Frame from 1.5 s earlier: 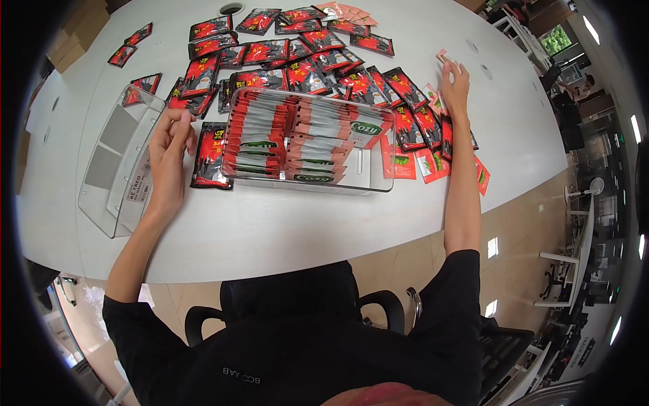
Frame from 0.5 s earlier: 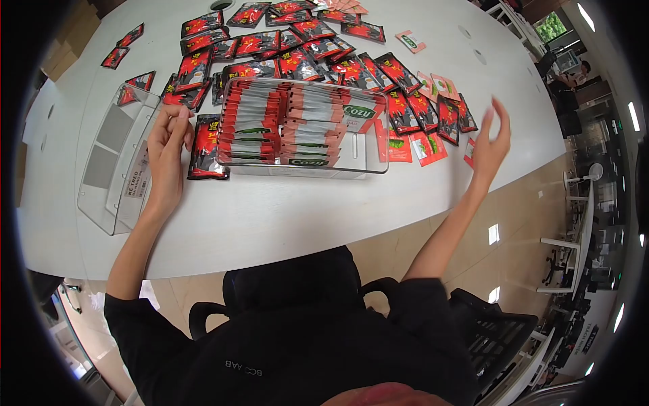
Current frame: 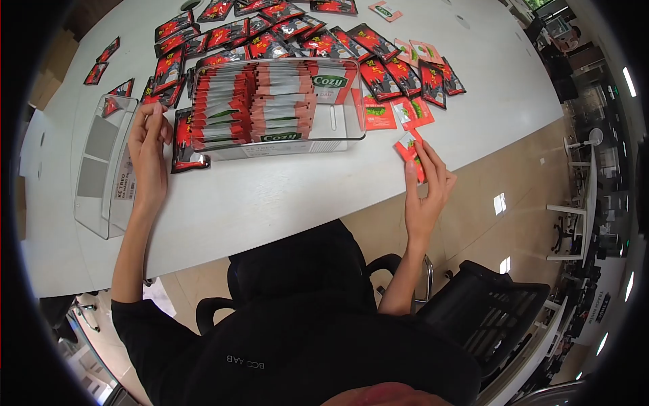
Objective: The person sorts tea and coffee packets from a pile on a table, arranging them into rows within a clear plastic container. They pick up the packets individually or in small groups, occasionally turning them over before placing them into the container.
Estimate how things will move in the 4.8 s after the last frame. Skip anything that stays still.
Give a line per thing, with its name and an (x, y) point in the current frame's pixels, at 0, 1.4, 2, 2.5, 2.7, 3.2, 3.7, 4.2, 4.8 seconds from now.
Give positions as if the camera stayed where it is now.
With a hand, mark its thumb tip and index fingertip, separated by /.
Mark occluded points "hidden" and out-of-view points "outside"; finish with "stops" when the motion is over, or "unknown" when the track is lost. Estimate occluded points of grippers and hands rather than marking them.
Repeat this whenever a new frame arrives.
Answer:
red Cozy tea packet: (411, 154) (382, 161) (382, 161) hidden hidden hidden hidden hidden hidden
red Cozy tea packet: (413, 111) (426, 164) (401, 167) (374, 167) (374, 167) (374, 167) (374, 167) hidden hidden
red Cozy tea packet: (378, 115) (378, 115) (378, 115) (375, 113) (373, 109) (410, 164) (398, 167) (413, 150) (401, 138)
right hand: (412, 165)/(420, 145) (428, 189)/(431, 172) (417, 172)/(425, 161) (379, 145)/(378, 134) (375, 140)/(376, 125) (415, 178)/(422, 159) (402, 177)/(427, 151) (402, 157)/(416, 131) (397, 139)/(416, 113)

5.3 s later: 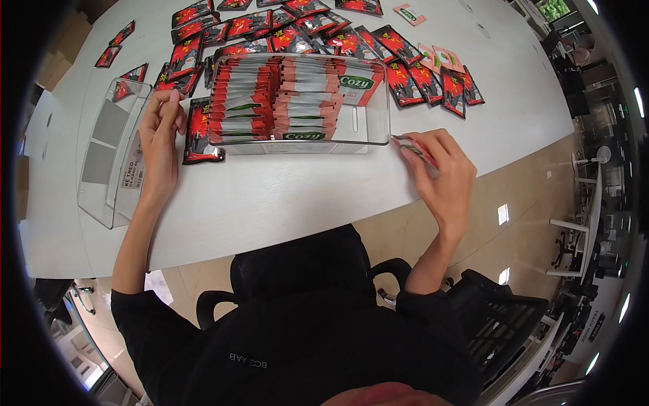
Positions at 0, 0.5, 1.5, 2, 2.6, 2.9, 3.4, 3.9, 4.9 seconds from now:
red Cozy tea packet: (416, 150) (418, 140) (358, 61) (367, 63) (365, 75) (361, 87) (354, 85) stops
right hand: (413, 156)/(412, 135) (420, 138)/(428, 124) (357, 54)/(362, 37) (361, 58)/(381, 57) (360, 72)/(360, 53) (363, 93)/(373, 73) (373, 90)/(347, 41) (350, 82)/(342, 20) (426, 62)/(439, 36)

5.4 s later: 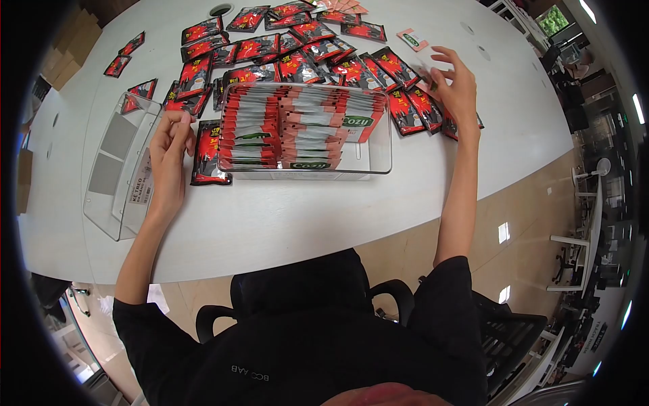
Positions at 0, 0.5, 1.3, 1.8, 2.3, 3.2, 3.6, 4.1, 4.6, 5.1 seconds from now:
pink Cozy tea packet: (441, 76) (434, 59) (433, 83) (429, 83) (431, 73) (426, 77) (421, 78) (422, 73) stops
pink Cozy tea packet: (426, 78) (426, 78) (426, 78) (426, 78) (426, 78) (426, 78) (437, 82) (438, 66) (425, 73) (427, 69)
black and red coffee packet: (396, 67) (396, 67) (396, 67) (396, 67) (392, 57) (385, 57) stops
right hand: (433, 70)/(435, 50) (457, 54)/(458, 42) (423, 89)/(427, 73) (435, 99)/(423, 69) (436, 80)/(431, 63) (455, 83)/(440, 62) (437, 77)/(446, 56) (437, 72)/(446, 48) (423, 81)/(416, 63) (434, 71)/(432, 55)

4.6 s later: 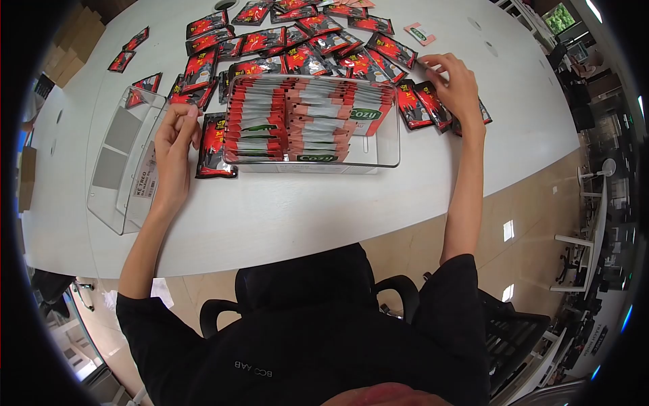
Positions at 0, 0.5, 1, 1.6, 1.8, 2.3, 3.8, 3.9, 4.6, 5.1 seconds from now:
pink Cozy tea packet: (431, 67) (433, 65) (336, 162) (310, 145) (314, 153) (306, 155) (318, 160) stops
pink Cozy tea packet: (434, 67) (438, 63) (365, 153) (313, 142) (318, 151) (310, 153) (320, 158) stops
right hand: (431, 75)/(424, 57) (442, 66)/(440, 49) (363, 151)/(382, 124) (329, 152)/(329, 127) (332, 150)/(335, 140) (325, 153)/(323, 147) (352, 124)/(349, 110) (355, 120)/(352, 106) (350, 120)/(338, 112) (352, 123)/(345, 111)

